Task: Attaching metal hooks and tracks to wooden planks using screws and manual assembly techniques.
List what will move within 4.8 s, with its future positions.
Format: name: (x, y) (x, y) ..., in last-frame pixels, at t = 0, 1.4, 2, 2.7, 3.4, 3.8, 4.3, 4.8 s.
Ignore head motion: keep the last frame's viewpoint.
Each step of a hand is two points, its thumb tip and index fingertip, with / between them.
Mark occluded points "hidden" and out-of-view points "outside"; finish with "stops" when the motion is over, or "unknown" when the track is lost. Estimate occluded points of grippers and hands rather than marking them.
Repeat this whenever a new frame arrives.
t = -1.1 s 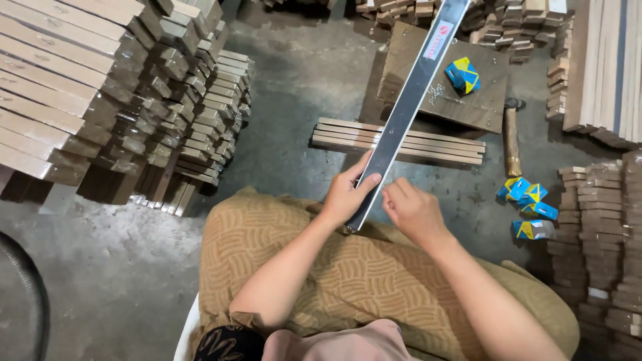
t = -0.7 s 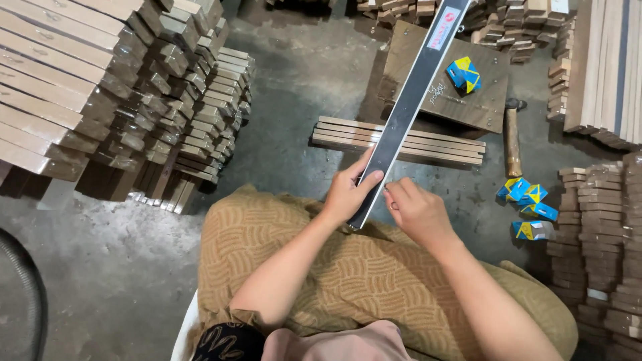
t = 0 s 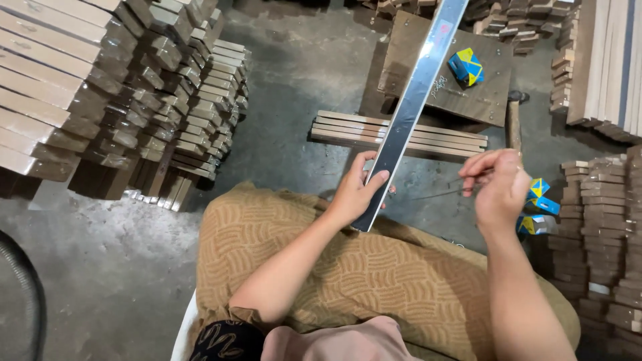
long black plank with white edges: (413, 102) (306, 74) (336, 73) (345, 80) (370, 93) (355, 87) (379, 93) (344, 90)
thin metal rod tool: (439, 194) hidden (378, 178) (381, 172) (386, 165) (387, 212) (393, 174) (380, 212)
small metal screw hook: (391, 197) hidden (368, 159) (368, 173) (369, 192) (378, 177) (364, 199) (372, 177)
left hand: (387, 174)/(382, 159) (327, 146)/(309, 129) (344, 157)/(327, 133) (347, 163)/(336, 137) (357, 181)/(350, 151) (355, 174)/(340, 145) (364, 186)/(353, 153) (355, 175)/(336, 148)
right hand: (510, 149)/(476, 174) (367, 225)/(369, 207) (390, 190)/(385, 189) (398, 144)/(398, 145) (413, 102)/(409, 94) (386, 248)/(379, 240) (441, 96)/(434, 80) (383, 246)/(397, 220)

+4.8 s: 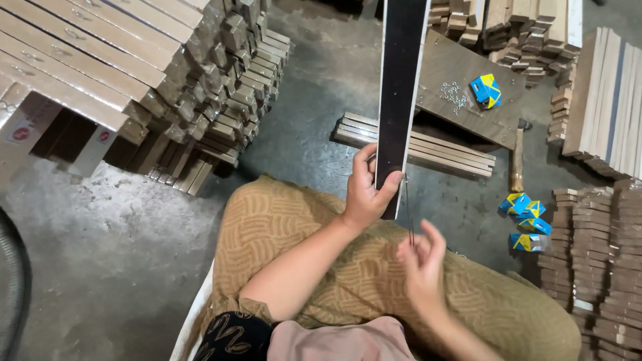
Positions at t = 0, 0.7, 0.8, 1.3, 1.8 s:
long black plank with white edges: (399, 90) (428, 101) (440, 106) (401, 98) (391, 98)
thin metal rod tool: (409, 213) (445, 160) (439, 168) (404, 209) hidden
small metal screw hook: (405, 178) (412, 192) (416, 196) (404, 186) hidden
left hand: (398, 174)/(379, 146) (403, 183)/(395, 153) (407, 186)/(401, 156) (394, 174)/(382, 147) (412, 196)/(388, 162)
right hand: (411, 246)/(425, 222) (486, 110)/(485, 103) (465, 125)/(460, 122) (405, 228)/(395, 222) (412, 230)/(435, 233)

